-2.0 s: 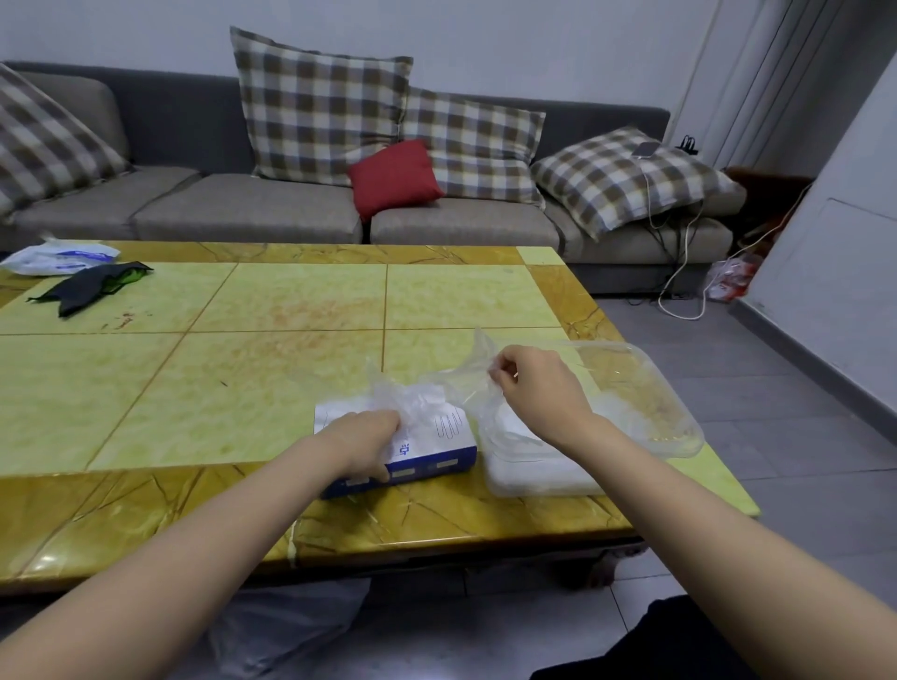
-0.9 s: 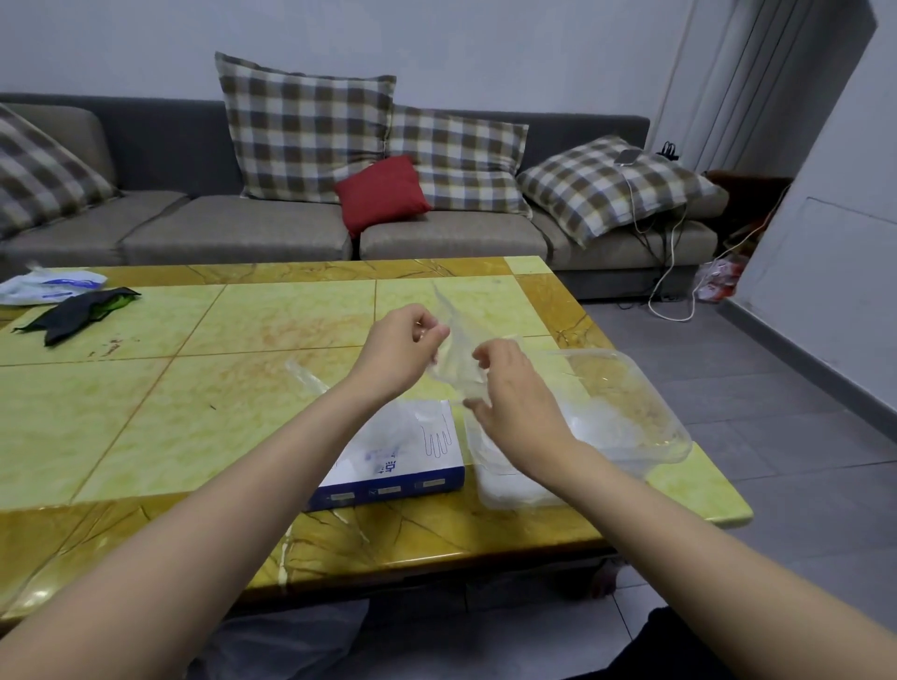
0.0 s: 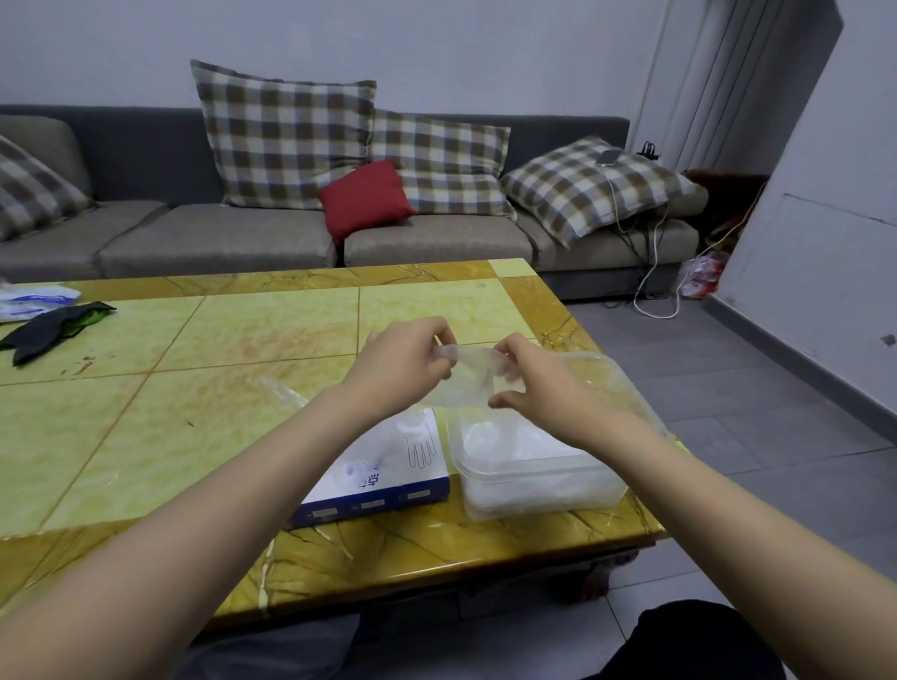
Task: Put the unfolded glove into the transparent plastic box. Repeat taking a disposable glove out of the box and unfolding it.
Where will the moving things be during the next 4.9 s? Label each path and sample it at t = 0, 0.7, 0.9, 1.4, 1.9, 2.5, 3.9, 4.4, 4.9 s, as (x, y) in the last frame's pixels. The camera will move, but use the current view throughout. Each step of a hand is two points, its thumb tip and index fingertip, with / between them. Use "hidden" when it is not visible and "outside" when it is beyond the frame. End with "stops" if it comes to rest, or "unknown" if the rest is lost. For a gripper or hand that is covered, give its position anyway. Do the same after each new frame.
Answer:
blue and white glove box: (376, 471) (376, 471) (376, 471) (376, 471) (376, 471) (376, 471) (376, 471) (348, 478) (364, 475)
clear disposable glove: (468, 379) (465, 388) (469, 388) (557, 300) (543, 391) (544, 417) (538, 429) (538, 429) hidden
clear disposable glove: hidden hidden hidden hidden (357, 411) (357, 411) (357, 411) (342, 464) (372, 415)
left hand: (450, 348)/(453, 349) (462, 336)/(463, 347) (482, 335)/(481, 345) (490, 245)/(499, 243) (496, 418)/(504, 423) (511, 423)/(520, 399) (349, 396)/(352, 392) (340, 451)/(348, 439) (351, 460)/(347, 457)
right hand: (488, 398)/(491, 358) (518, 356)/(496, 306) (483, 366)/(485, 324) (608, 252)/(589, 242) (563, 428)/(548, 439) (552, 405)/(529, 391) (382, 441)/(385, 393) (392, 440)/(386, 440) (444, 379)/(434, 384)

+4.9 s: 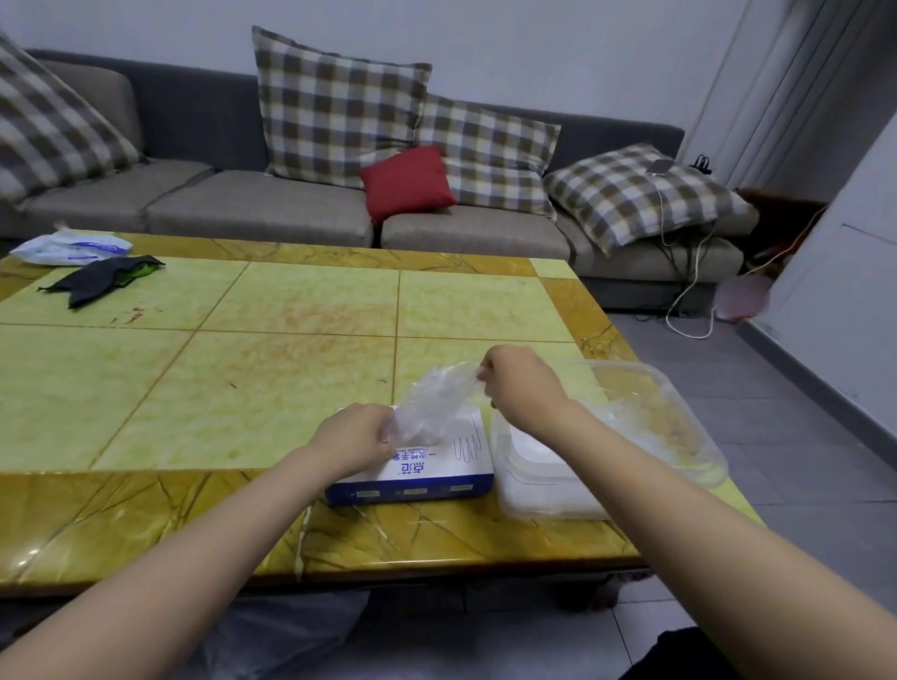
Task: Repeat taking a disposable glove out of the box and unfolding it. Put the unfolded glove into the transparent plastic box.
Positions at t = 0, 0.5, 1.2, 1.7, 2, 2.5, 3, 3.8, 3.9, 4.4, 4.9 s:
blue and white glove box: (411, 457) (437, 456) stops
clear disposable glove: (437, 400) (485, 396) (513, 375) (548, 381) (555, 383) (560, 393) (538, 408) (551, 416) (568, 408) (537, 398) (617, 324)
left hand: (393, 441)/(389, 437) (459, 369)/(458, 374) (506, 339)/(478, 351) (523, 394)/(509, 379) (498, 363)/(482, 375) (553, 400)/(534, 353) (499, 346)/(509, 360) (485, 361)/(507, 365) (453, 348)/(485, 337) (540, 321)/(536, 328) (595, 268)/(579, 278)
right hand: (497, 372)/(484, 376) (523, 381)/(533, 403) (497, 369)/(498, 350) (540, 357)/(538, 367) (584, 358)/(582, 374) (564, 362)/(570, 385) (572, 347)/(591, 322) (580, 360)/(578, 374) (592, 353)/(589, 368) (580, 300)/(596, 299) (628, 338)/(635, 312)

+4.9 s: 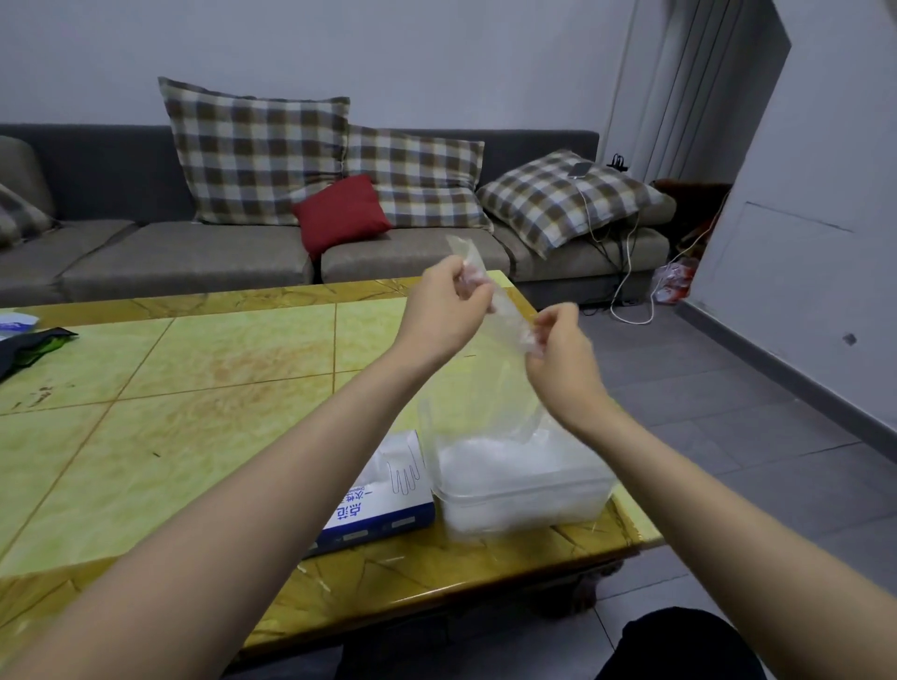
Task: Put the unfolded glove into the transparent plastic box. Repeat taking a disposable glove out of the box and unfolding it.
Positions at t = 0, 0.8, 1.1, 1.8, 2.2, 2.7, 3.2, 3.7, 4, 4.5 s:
blue and white glove box: (378, 495) (378, 495) (378, 495) (378, 495) (378, 495) (378, 495) (328, 508) (330, 507) (337, 504) (345, 501)
clear disposable glove: (493, 344) (506, 405) (518, 426) (520, 454) (517, 451) (517, 451) (517, 451) hidden hidden hidden
clear disposable glove: hidden (358, 459) (358, 459) (358, 459) (358, 459) (358, 459) (345, 474) (345, 475) (356, 471) (358, 470)
left hand: (486, 285)/(475, 297) (444, 420)/(442, 371) (493, 423)/(504, 412) (455, 482)/(493, 448) (486, 473)/(480, 445) (352, 412)/(359, 396) (350, 504)/(344, 456) stops
right hand: (537, 346)/(538, 321) (569, 420)/(532, 436) (560, 446)/(532, 462) (557, 480)/(517, 436) (531, 449)/(514, 434) (395, 431)/(379, 404) (368, 457)/(365, 446) (359, 456)/(361, 446) (381, 436)/(375, 430) (403, 431)/(383, 422)

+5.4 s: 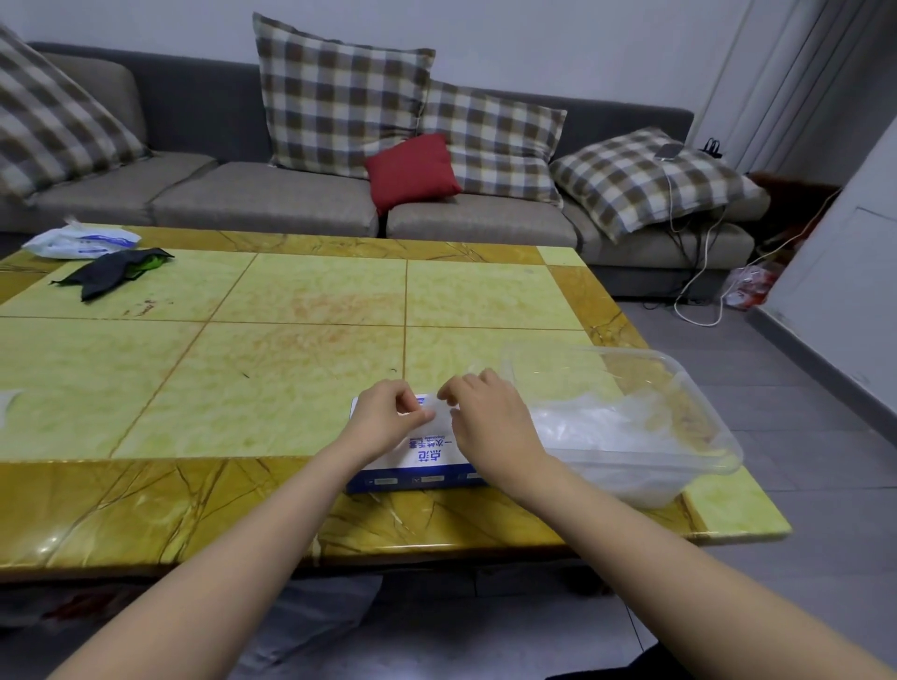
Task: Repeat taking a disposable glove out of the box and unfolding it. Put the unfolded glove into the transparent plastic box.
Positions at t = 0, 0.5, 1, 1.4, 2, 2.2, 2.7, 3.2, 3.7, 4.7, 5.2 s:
blue and white glove box: (423, 449) (423, 449) (423, 449) (424, 449) (445, 442) (451, 449) (450, 460) (453, 444) stops
clear disposable glove: (433, 414) (427, 392) (434, 390) (440, 404) (463, 395) (465, 407) (488, 419) (506, 388) (529, 382) (618, 344) (670, 323)
left hand: (431, 407)/(418, 413) (428, 430)/(409, 406) (423, 408)/(439, 422) (409, 425)/(433, 417) (419, 427)/(416, 437) (464, 430)/(449, 389) (468, 457)/(450, 429) (463, 355)/(470, 337) (523, 327)/(523, 290) (599, 287)/(623, 274) (606, 288)/(624, 291)
right hand: (461, 408)/(441, 387) (440, 405)/(430, 383) (431, 417)/(428, 405) (461, 409)/(458, 413) (499, 374)/(505, 382) (489, 382)/(495, 390) (524, 373)/(519, 380) (574, 337)/(575, 350) (601, 373)/(627, 400) (626, 348)/(636, 333) (718, 320)/(702, 316)

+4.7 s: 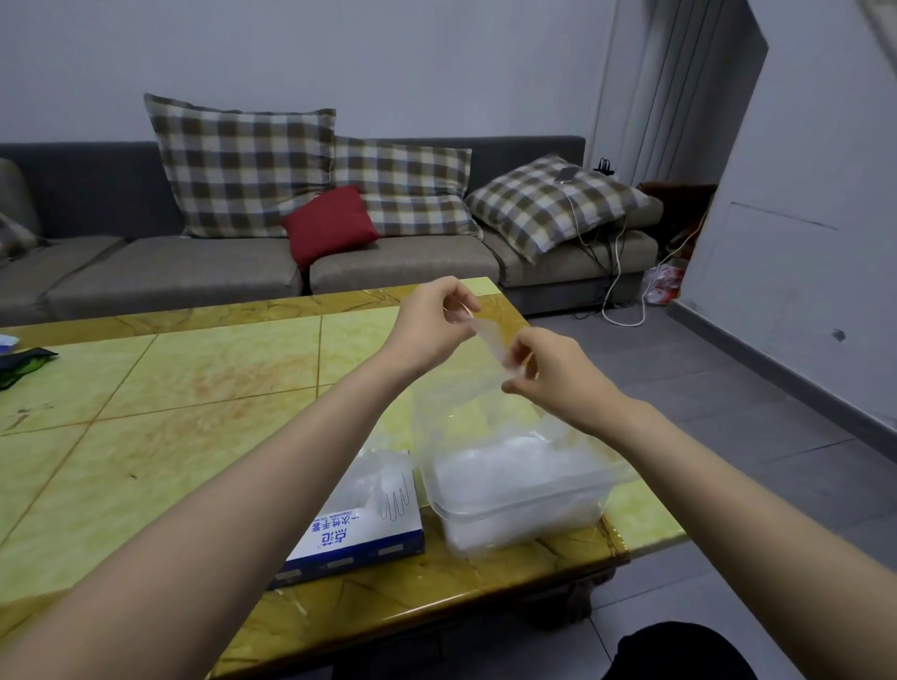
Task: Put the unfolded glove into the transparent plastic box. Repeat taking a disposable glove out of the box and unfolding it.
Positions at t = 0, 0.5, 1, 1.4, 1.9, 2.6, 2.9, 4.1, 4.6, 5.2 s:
blue and white glove box: (353, 523) (353, 523) (353, 523) (353, 523) (353, 523) (353, 523) (353, 523) (348, 530) (313, 513) (249, 497)
clear disposable glove: (476, 386) (515, 358) (503, 413) (504, 441) (510, 472) (523, 452) (523, 452) hidden hidden hidden
clear disposable glove: (367, 480) (367, 480) (367, 480) (367, 480) (367, 480) (367, 480) (350, 474) (370, 465) (369, 488) (326, 441)
left hand: (462, 328)/(475, 314) (466, 330)/(473, 333) (456, 433)/(464, 450) (474, 454)/(469, 465) (458, 506)/(489, 455) (383, 388)/(398, 378) (353, 460)/(359, 458) (373, 491)/(361, 478) (359, 540)/(336, 467) (300, 447)/(280, 451)
right hand: (502, 382)/(505, 367) (574, 343)/(556, 342) (539, 455)/(514, 456) (511, 447)/(508, 442) (549, 488)/(511, 447) (423, 409)/(413, 394) (343, 486)/(355, 452) (442, 387)/(423, 389) (430, 439)/(414, 439) (396, 381)/(375, 392)

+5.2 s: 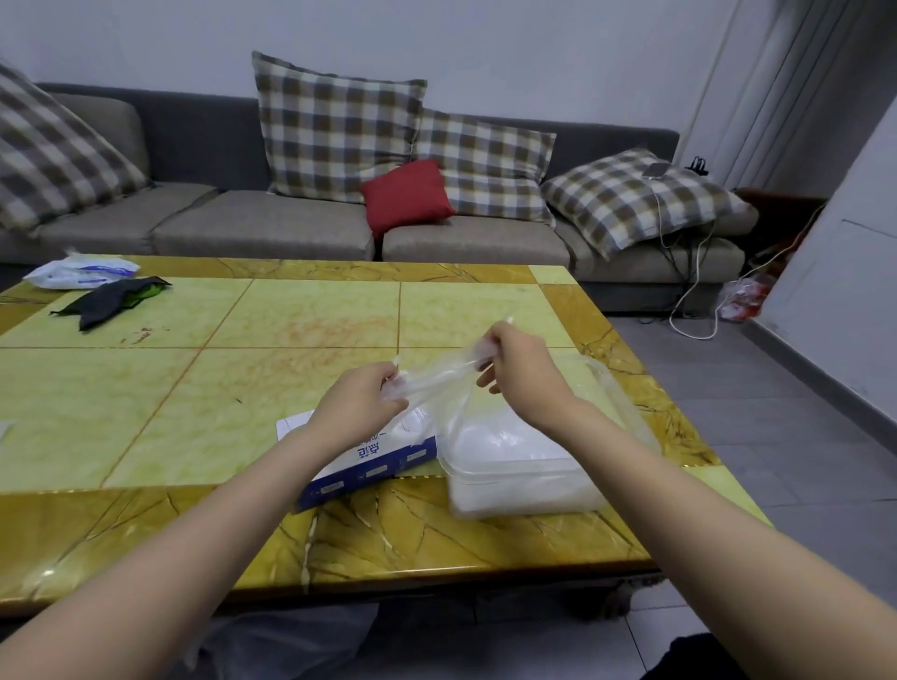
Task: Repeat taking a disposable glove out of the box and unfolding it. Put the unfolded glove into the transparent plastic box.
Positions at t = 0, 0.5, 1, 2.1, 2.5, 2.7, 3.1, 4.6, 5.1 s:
clear disposable glove: (446, 393) (502, 385) (507, 370) (517, 400) (510, 424) (521, 433) (514, 444) (530, 427) (530, 427)
clear disposable glove: hidden hidden hidden (399, 386) (399, 386) (399, 386) (399, 386) (369, 401) (358, 412)
left hand: (404, 397)/(389, 397) (466, 361)/(472, 334) (492, 353)/(500, 321) (468, 391)/(480, 402) (477, 405)/(479, 410) (488, 452)/(498, 421) (464, 465)/(492, 439) (380, 402)/(373, 403) (371, 388)/(366, 401)
right hand: (505, 349)/(483, 357) (578, 340)/(558, 346) (518, 369)/(519, 351) (548, 441)/(526, 434) (521, 425)/(513, 428) (546, 460)/(522, 442) (563, 465)/(520, 438) (392, 390)/(390, 391) (374, 403)/(362, 375)

